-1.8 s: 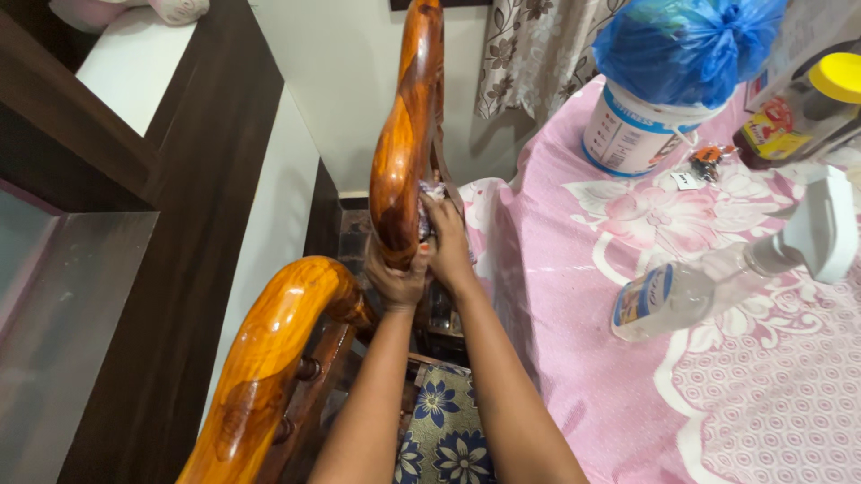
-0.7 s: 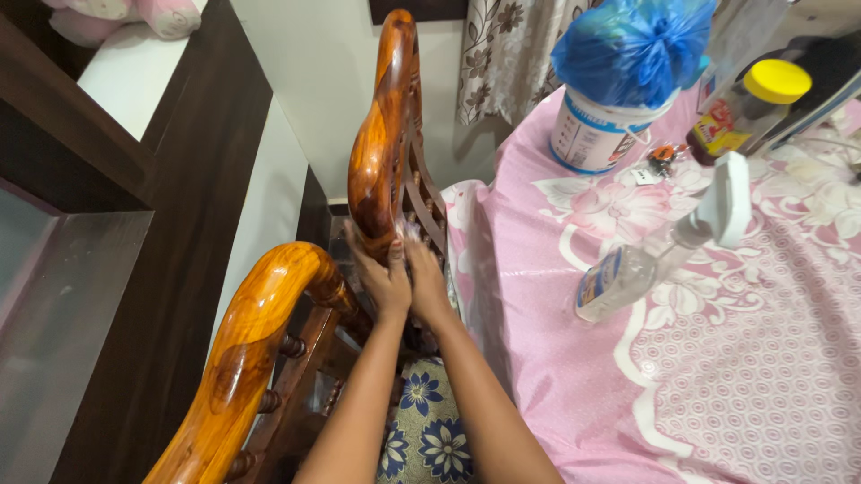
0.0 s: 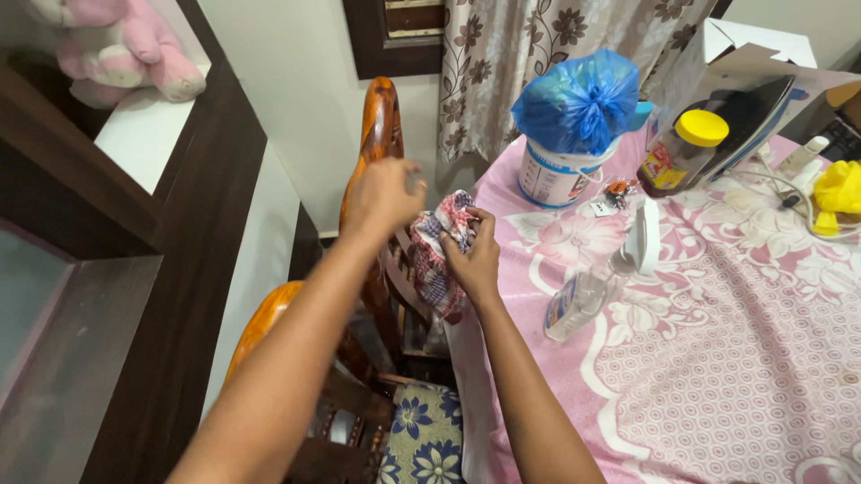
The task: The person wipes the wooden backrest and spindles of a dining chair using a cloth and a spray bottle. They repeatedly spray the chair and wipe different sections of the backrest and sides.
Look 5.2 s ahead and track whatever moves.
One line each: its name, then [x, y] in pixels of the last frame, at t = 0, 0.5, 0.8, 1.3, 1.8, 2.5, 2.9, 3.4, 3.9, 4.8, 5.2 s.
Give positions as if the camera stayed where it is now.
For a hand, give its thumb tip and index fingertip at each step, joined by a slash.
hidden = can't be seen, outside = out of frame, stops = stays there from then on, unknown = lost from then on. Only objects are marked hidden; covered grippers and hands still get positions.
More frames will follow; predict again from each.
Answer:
red, white and purple checked cloth: [439, 249] [405, 208] [394, 184] [395, 169] [399, 205] [399, 190] [401, 217] [403, 199] [404, 239] [403, 286] [398, 267]
left hand: [420, 184]/[417, 165] [388, 161]/[368, 122] [380, 161]/[367, 124] [384, 151]/[374, 135] [392, 164]/[343, 112] [383, 162]/[345, 111] [382, 163]/[347, 110] [384, 161]/[346, 108] [382, 160]/[349, 108] [392, 164]/[354, 104] [383, 246]/[372, 160]
right hand: [445, 236]/[469, 212] [413, 210]/[413, 187] [402, 218]/[381, 192] [388, 191]/[381, 177] [410, 202]/[405, 184] [396, 213]/[394, 185] [410, 236]/[406, 216] [405, 205]/[406, 197] [418, 240]/[415, 243] [413, 280]/[421, 272] [401, 283]/[409, 264]

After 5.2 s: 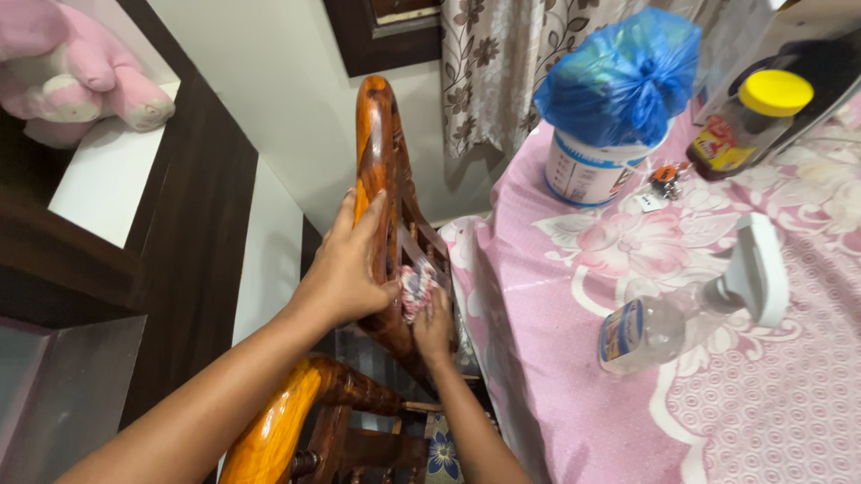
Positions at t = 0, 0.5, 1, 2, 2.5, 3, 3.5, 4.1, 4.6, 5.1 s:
red, white and purple checked cloth: [417, 288] [421, 294] [456, 338] [419, 283] [453, 320] [444, 300] [431, 261] [451, 307] [451, 254] [459, 277]
left hand: [401, 293]/[376, 190] [402, 297]/[379, 190] [436, 311]/[425, 275] [419, 339]/[379, 335] [413, 335]/[373, 330] [411, 335]/[396, 332] [413, 338]/[401, 335] [419, 363]/[384, 359] [435, 285]/[418, 257] [424, 287]/[424, 248]
right hand: [422, 306]/[428, 283] [427, 315]/[430, 299] [450, 346]/[457, 329] [420, 310]/[424, 290] [452, 328]/[458, 316] [445, 316]/[451, 302] [431, 275]/[434, 259] [458, 297]/[462, 290] [442, 271]/[457, 248] [456, 297]/[458, 281]

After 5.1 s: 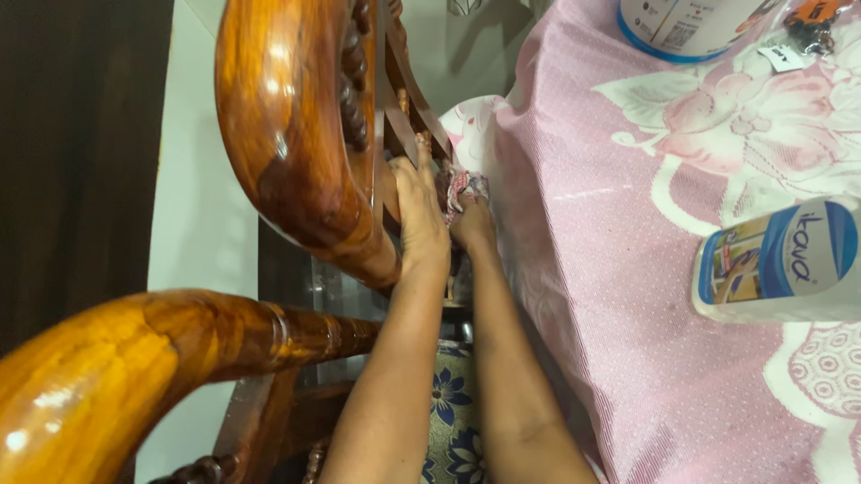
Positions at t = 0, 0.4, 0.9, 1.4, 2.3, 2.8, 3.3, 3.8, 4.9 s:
red, white and purple checked cloth: [463, 190] [445, 148] [433, 99] [461, 157] [433, 187] [451, 225] [396, 132] [406, 193] [396, 162]
left hand: [419, 196]/[418, 140] [417, 190]/[407, 144] [420, 191]/[409, 147] [419, 191]/[410, 147] [440, 255]/[426, 199] [444, 278]/[452, 232] [363, 260]/[291, 216] [365, 262]/[317, 219] [371, 254]/[326, 209]
right hand: [459, 214]/[462, 195] [441, 181]/[449, 158] [431, 142]/[432, 114] [453, 192]/[454, 167] [436, 241]/[441, 215] [436, 249]/[441, 225] [396, 204]/[380, 157] [420, 239]/[405, 193] [421, 245]/[378, 187]

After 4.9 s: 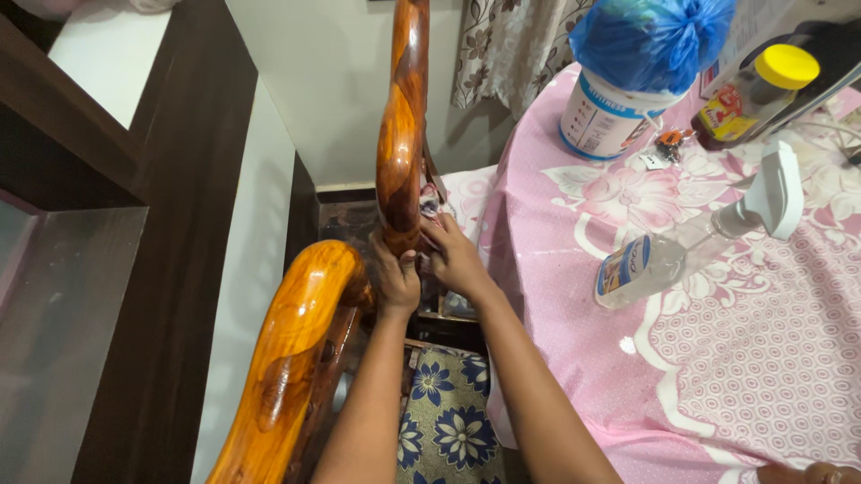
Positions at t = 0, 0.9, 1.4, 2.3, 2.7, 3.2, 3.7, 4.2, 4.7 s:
red, white and purple checked cloth: [429, 202] [433, 193] [367, 144] [408, 225] [404, 283] [416, 284] [404, 249] [404, 267] [419, 258]
left hand: [411, 253]/[381, 226] [409, 253]/[383, 222] [364, 239]/[376, 191] [387, 274]/[416, 256] [384, 305]/[396, 292] [422, 304]/[395, 280] [406, 281]/[382, 256] [413, 300]/[383, 271] [410, 271]/[369, 250]
right hand: [438, 254]/[418, 215] [432, 238]/[419, 199] [369, 174]/[367, 143] [403, 279]/[403, 248] [405, 314]/[390, 297] [424, 308]/[441, 254] [417, 281]/[426, 242] [417, 296]/[420, 259] [399, 265]/[420, 231]

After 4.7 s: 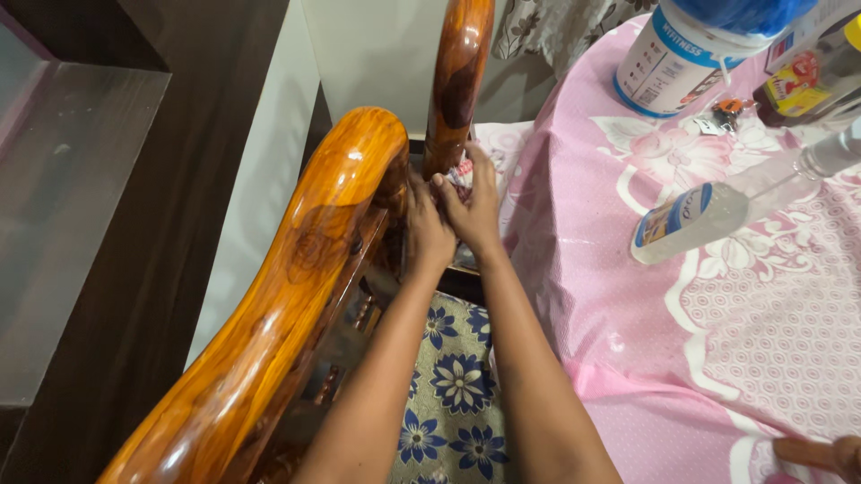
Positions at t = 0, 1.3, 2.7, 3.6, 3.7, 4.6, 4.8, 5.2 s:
red, white and purple checked cloth: [459, 175] [455, 229] [442, 252] [445, 213] [442, 215] [442, 148] [422, 173] [396, 215]
left hand: [447, 187]/[406, 162] [447, 252]/[453, 233] [436, 256]/[418, 247] [440, 216]/[417, 199] [435, 218]/[415, 199] [445, 202]/[439, 166] [421, 215]/[421, 163] [348, 212]/[313, 134]
right hand: [438, 177]/[467, 144] [446, 236]/[451, 220] [450, 271]/[469, 234] [446, 220]/[463, 191] [445, 224]/[463, 192] [432, 192]/[446, 164] [347, 250]/[356, 216] [386, 257]/[378, 226]

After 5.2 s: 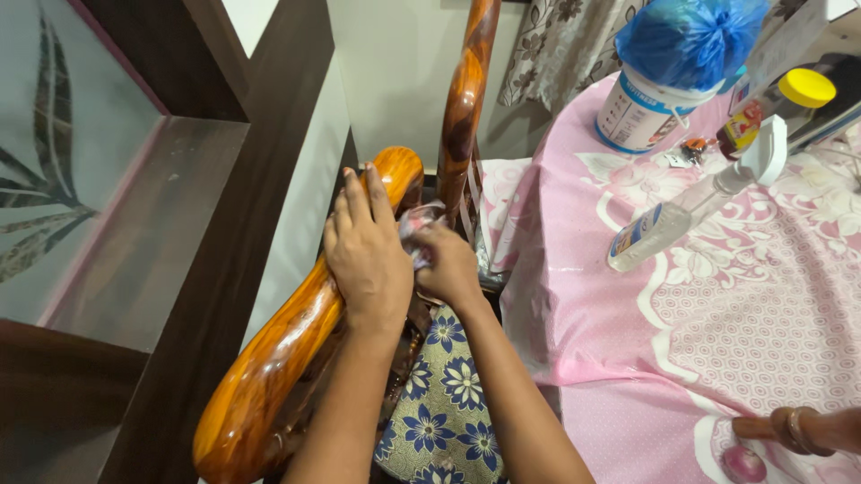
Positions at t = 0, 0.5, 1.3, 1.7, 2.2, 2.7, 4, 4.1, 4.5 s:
red, white and purple checked cloth: [418, 229] [424, 218] [316, 226] [370, 152] [334, 254] [269, 368] [368, 407] [376, 426] [373, 446]
left hand: [385, 219]/[365, 164] [393, 212]/[367, 160] [337, 350]/[318, 299] [328, 358]/[316, 309] [240, 290]/[201, 215] [186, 329]/[196, 244] [332, 438]/[315, 358] [338, 468]/[321, 375] outside/[316, 400]
right hand: [410, 262]/[404, 237] [390, 254]/[395, 220] [354, 294]/[342, 245] [379, 197]/[372, 157] [347, 283]/[348, 243] [287, 436]/[258, 390] [283, 464]/[311, 430] outside/[320, 451] outside/[331, 474]

